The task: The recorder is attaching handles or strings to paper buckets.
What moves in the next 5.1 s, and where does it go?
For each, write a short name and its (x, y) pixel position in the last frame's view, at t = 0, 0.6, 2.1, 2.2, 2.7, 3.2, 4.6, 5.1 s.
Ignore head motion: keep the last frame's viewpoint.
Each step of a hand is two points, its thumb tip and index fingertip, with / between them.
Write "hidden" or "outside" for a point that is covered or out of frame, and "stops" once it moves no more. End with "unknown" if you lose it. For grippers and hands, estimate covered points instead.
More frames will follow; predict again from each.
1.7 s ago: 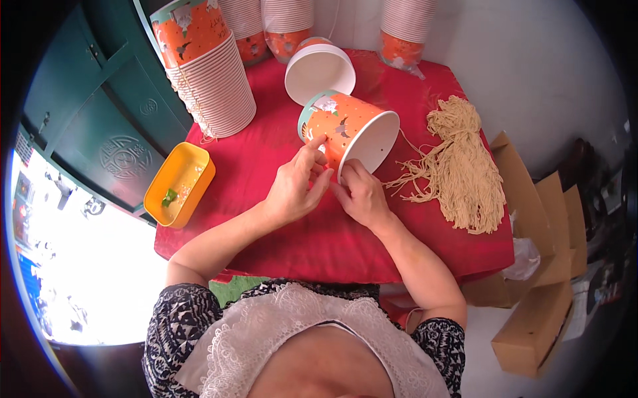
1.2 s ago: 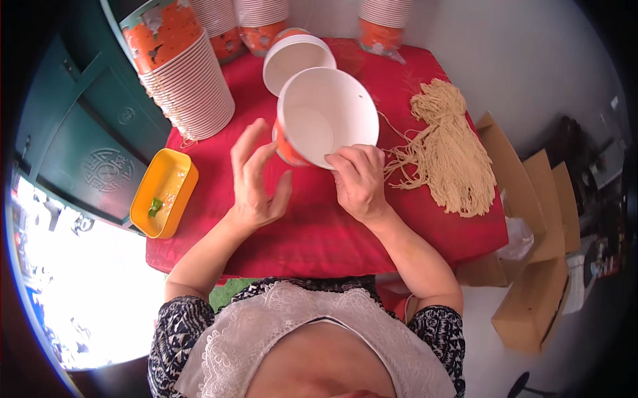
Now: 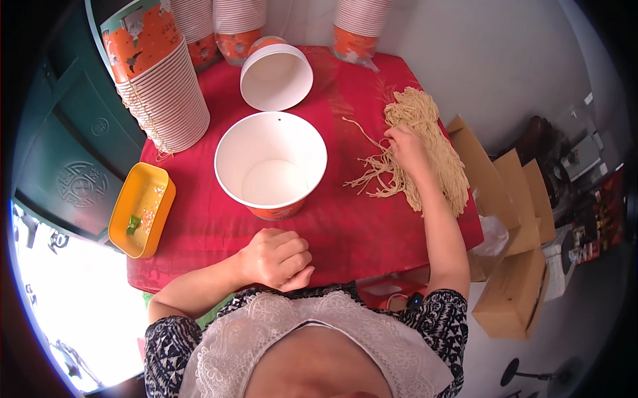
orange patterned paper bucket: (271, 164) (271, 164) (271, 164) (271, 164) (271, 164) (271, 164) (282, 184) (281, 183)
single beige string: hidden hidden (334, 217) (333, 215) (355, 225) (347, 218) (356, 227) (355, 226)
left hand: (309, 263)/(302, 259) (311, 255)/(303, 253) (284, 237)/(286, 243) (281, 237)/(281, 239) (290, 250)/(278, 248) (259, 229)/(256, 228) (268, 210)/(261, 203) (263, 210)/(261, 202)
right hand: (392, 139)/(388, 137) (388, 131)/(391, 132) (357, 212)/(360, 212) (356, 210)/(360, 207) (292, 244)/(298, 233) (300, 236)/(303, 236) (313, 236)/(322, 243) (311, 232)/(321, 241)

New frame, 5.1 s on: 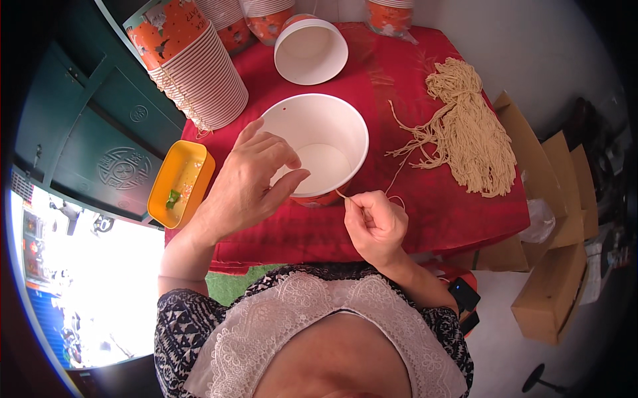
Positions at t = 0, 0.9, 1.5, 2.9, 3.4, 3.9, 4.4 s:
left hand: (295, 176)/(293, 168) (332, 212)/(335, 197) (329, 200)/(326, 197) (343, 205)/(324, 197) (341, 208)/(323, 209) (329, 208)/(324, 203) (312, 189)/(317, 183)
right hand: (346, 201)/(356, 210) (352, 208)/(356, 211) (345, 206)/(349, 204) (346, 207)/(351, 207) (339, 213)/(345, 210) (339, 211)/(341, 204) (347, 208)/(351, 210)

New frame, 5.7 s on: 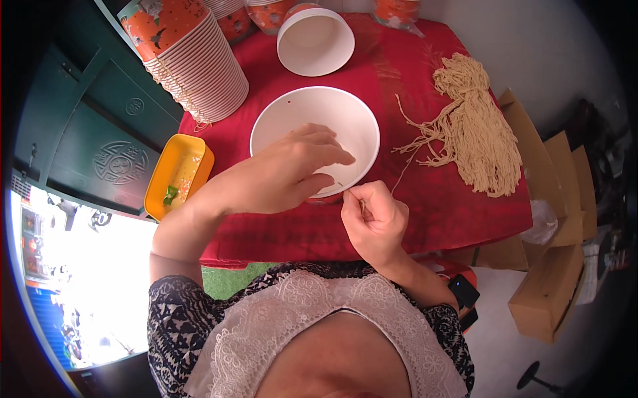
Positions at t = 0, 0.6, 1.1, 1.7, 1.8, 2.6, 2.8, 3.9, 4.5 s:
orange patterned paper bucket: (315, 142) (314, 141) (300, 143) (284, 109) stops
single beige string: (393, 192) (399, 201) (364, 217) (367, 195) (365, 194) (404, 170) (402, 175) (364, 183) (372, 188)
left hand: (325, 178)/(341, 163) (334, 182)/(337, 183) (324, 175)/(324, 174) (301, 131)/(298, 133) (303, 133)/(302, 136) (314, 125)/(319, 131) (315, 124)/(320, 132) (325, 132)/(323, 134) (323, 135)/(323, 134)
right hand: (346, 194)/(355, 202) (346, 188)/(354, 197) (353, 163)/(355, 189) (323, 125)/(324, 139) (323, 126)/(326, 140) (329, 132)/(334, 127) (321, 136)/(324, 129) (329, 125)/(326, 131) (341, 146)/(336, 147)

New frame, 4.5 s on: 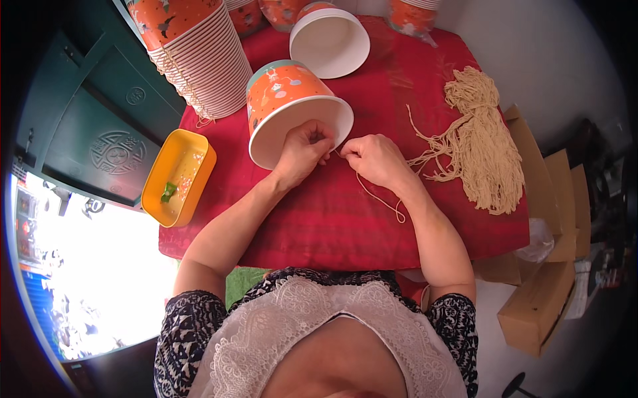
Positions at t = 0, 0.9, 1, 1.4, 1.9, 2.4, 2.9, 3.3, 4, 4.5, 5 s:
orange patterned paper bucket: (297, 111) (301, 109) (302, 108) (305, 107) (305, 106) (307, 106) (306, 106) (306, 105) (309, 106) (307, 106) (302, 107)
single beige string: (379, 199) (348, 223) (350, 221) stops
right hand: (351, 154)/(345, 153) (330, 180)/(344, 182) (335, 164)/(349, 166) (347, 145)/(344, 131) (344, 141)/(344, 137) (341, 146)/(344, 149) (346, 140)/(345, 135) (346, 140)/(341, 125) (351, 135)/(343, 124) (346, 146)/(345, 140) (346, 153)/(353, 153)

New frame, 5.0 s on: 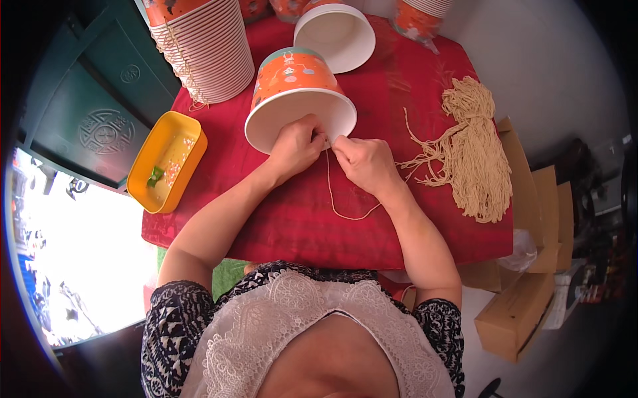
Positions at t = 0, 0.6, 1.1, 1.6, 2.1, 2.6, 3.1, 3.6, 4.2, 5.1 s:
single beige string: (341, 216) (345, 213) (347, 214) (347, 214) (347, 213) (350, 213) (355, 213) stops
right hand: (339, 150)/(346, 150) (343, 145)/(342, 144) (341, 143)/(339, 142) (339, 144)/(339, 144) (335, 140)/(338, 141) (348, 141)/(352, 144) (335, 137)/(339, 134) (329, 141)/(335, 139) (332, 135)/(336, 136) (333, 136)/(337, 134)

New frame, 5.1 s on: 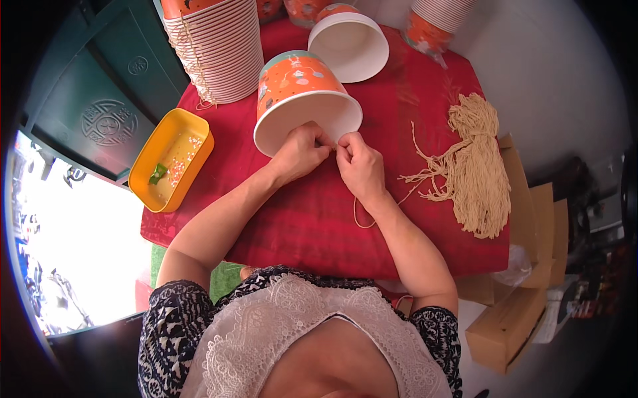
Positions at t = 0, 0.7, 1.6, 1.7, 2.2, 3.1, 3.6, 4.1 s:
right hand: (341, 145)/(344, 144) (337, 151)/(338, 146) (337, 148)/(338, 146) (337, 148)/(337, 145) (334, 147)/(335, 147) (343, 153)/(338, 148) (342, 156)/(338, 153) (350, 133)/(353, 135)

